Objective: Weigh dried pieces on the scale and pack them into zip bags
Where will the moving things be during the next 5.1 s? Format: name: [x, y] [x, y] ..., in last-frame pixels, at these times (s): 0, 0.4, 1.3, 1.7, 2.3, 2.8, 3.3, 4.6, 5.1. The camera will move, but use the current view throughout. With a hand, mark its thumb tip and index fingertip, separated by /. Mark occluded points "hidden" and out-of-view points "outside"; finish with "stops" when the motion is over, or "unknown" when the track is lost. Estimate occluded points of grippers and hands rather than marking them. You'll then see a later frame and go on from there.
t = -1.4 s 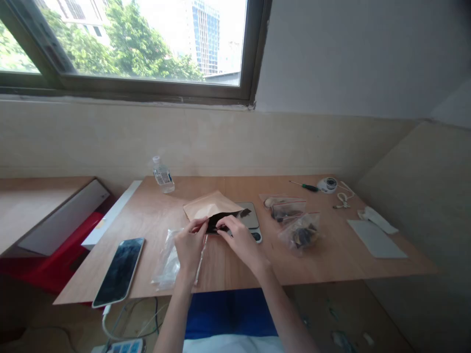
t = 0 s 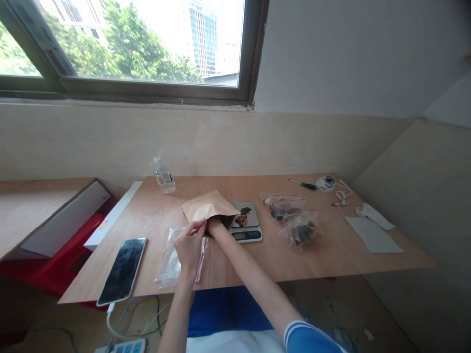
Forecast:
left hand: [205, 223]/[205, 220] [201, 223]/[201, 220] [199, 218]/[199, 216] [203, 222]/[202, 219] [199, 227]/[198, 224] [199, 224]/[199, 222] [196, 211]/[196, 209] [196, 213]/[194, 211] [194, 220]/[193, 217]

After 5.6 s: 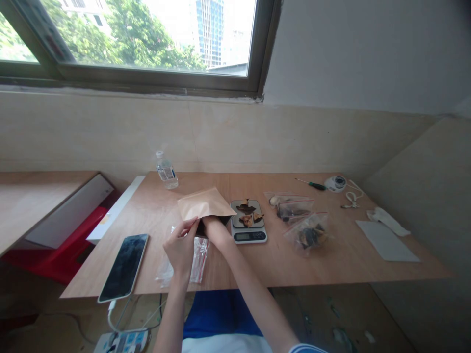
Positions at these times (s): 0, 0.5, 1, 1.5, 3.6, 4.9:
left hand: [198, 222]/[196, 218] [195, 216]/[194, 214] [192, 216]/[190, 213] [192, 215]/[190, 213] [201, 224]/[200, 220] [195, 210]/[194, 208]
right hand: [201, 219]/[191, 212] [227, 220]/[223, 208] [238, 209]/[235, 202] [241, 210]/[233, 209] unknown

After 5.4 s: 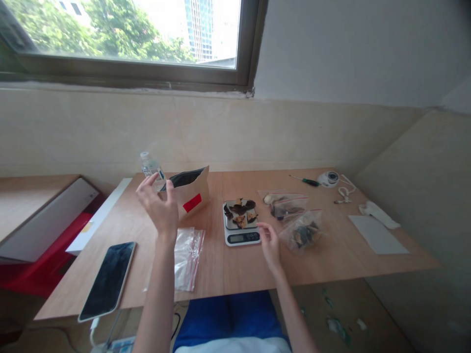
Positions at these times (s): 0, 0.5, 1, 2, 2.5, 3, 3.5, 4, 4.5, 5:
clear zip bag: [183, 259] [178, 258] [208, 249] [211, 250] [216, 250] [212, 246] [213, 248] [214, 247] [216, 245] [210, 243]
bunch of tan and brown dried pieces: [242, 219] [242, 219] [242, 219] [250, 220] [251, 219] [211, 245] [212, 245] [214, 245] [216, 245] [211, 244]
dark dried pieces: [242, 208] [242, 208] [242, 208] [242, 208] [242, 208] [242, 208] [242, 211] [247, 206] [218, 234] [212, 240]
left hand: [168, 183]/[158, 173] [197, 256]/[193, 249] [209, 258]/[209, 253] [200, 239]/[201, 244] [208, 236]/[209, 245] [200, 236]/[202, 243] [201, 237]/[203, 245] [204, 236]/[204, 246] [206, 234]/[207, 240] [194, 236]/[197, 242]
right hand: [260, 228]/[256, 226] [218, 278]/[205, 283] [212, 258]/[211, 257] [247, 219]/[250, 215] [247, 220]/[250, 214] [234, 214]/[232, 207] [240, 213]/[238, 202] [248, 207]/[244, 200] [217, 233]/[216, 226] [238, 218]/[235, 211]

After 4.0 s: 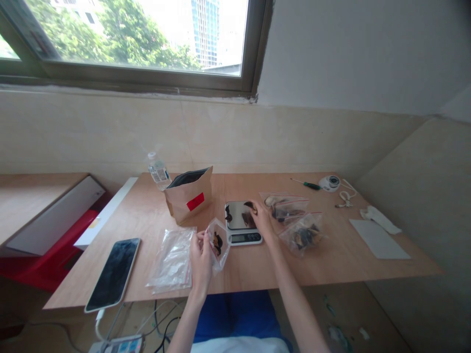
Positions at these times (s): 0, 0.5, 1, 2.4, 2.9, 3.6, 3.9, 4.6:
clear zip bag: [217, 244] [220, 242] [213, 240] [212, 242] [193, 238] [203, 242] [203, 243] [208, 244]
bunch of tan and brown dried pieces: [217, 242] [219, 242] [214, 241] [213, 241] [194, 239] [204, 241] [204, 243] [209, 243]
dark dried pieces: [249, 206] [221, 232] [215, 237] [215, 239] [196, 237] [206, 240] [206, 242] [211, 242]
left hand: [208, 233]/[208, 243] [210, 231]/[211, 237] [199, 233]/[201, 239] [197, 234]/[200, 241] [177, 237]/[179, 244] [187, 239]/[189, 244] [186, 241]/[188, 245] [191, 240]/[193, 245]
right hand: [251, 208]/[247, 201] [220, 231]/[220, 224] [241, 218]/[238, 211] [233, 210]/[227, 211] [217, 251]/[211, 247] [220, 212]/[214, 207] [217, 218]/[213, 217] [214, 213]/[209, 209]

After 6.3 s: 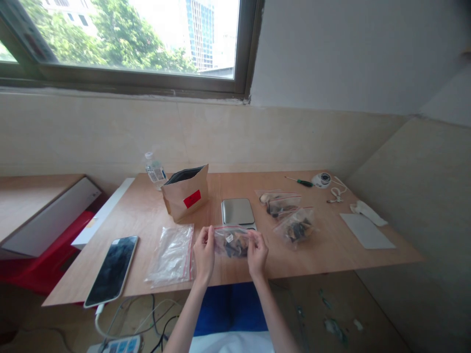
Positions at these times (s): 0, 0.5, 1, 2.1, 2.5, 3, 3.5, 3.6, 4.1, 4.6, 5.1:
left hand: [213, 229]/[217, 236] [213, 225]/[215, 233] [213, 226]/[216, 229] [217, 228]/[219, 228] [218, 228]/[218, 228] [218, 228]/[219, 228] [223, 230]/[224, 229] [223, 230]/[223, 229] [222, 230]/[223, 229] [223, 230]/[224, 231] [225, 232]/[225, 232]
right hand: [250, 235]/[246, 233] [247, 238]/[242, 235] [253, 230]/[249, 232] [260, 229]/[254, 225] [258, 229]/[255, 228] [260, 228]/[257, 229] [255, 229]/[252, 228] stops

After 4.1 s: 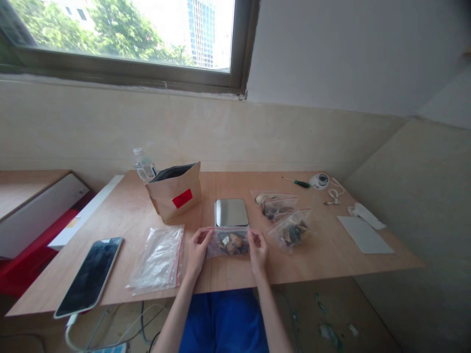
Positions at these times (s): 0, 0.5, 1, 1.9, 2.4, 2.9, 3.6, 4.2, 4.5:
bunch of tan and brown dried pieces: [233, 243] [234, 244] [233, 245] [231, 246] [230, 247] [230, 246] [230, 247] [227, 249] [226, 251]
left hand: [213, 232]/[214, 232] [214, 232]/[216, 233] [216, 235]/[217, 234] [219, 236]/[220, 234] [218, 236]/[219, 235] [218, 236]/[219, 236] [219, 239]/[221, 237] [220, 243]/[222, 244] [222, 245]/[225, 246]
right hand: [250, 233]/[247, 232] [250, 233]/[248, 232] [247, 233]/[245, 233] [243, 235]/[241, 234] [242, 235]/[241, 236] [242, 236]/[241, 233] [240, 236]/[238, 236] [235, 240]/[232, 234] [231, 241]/[229, 249]

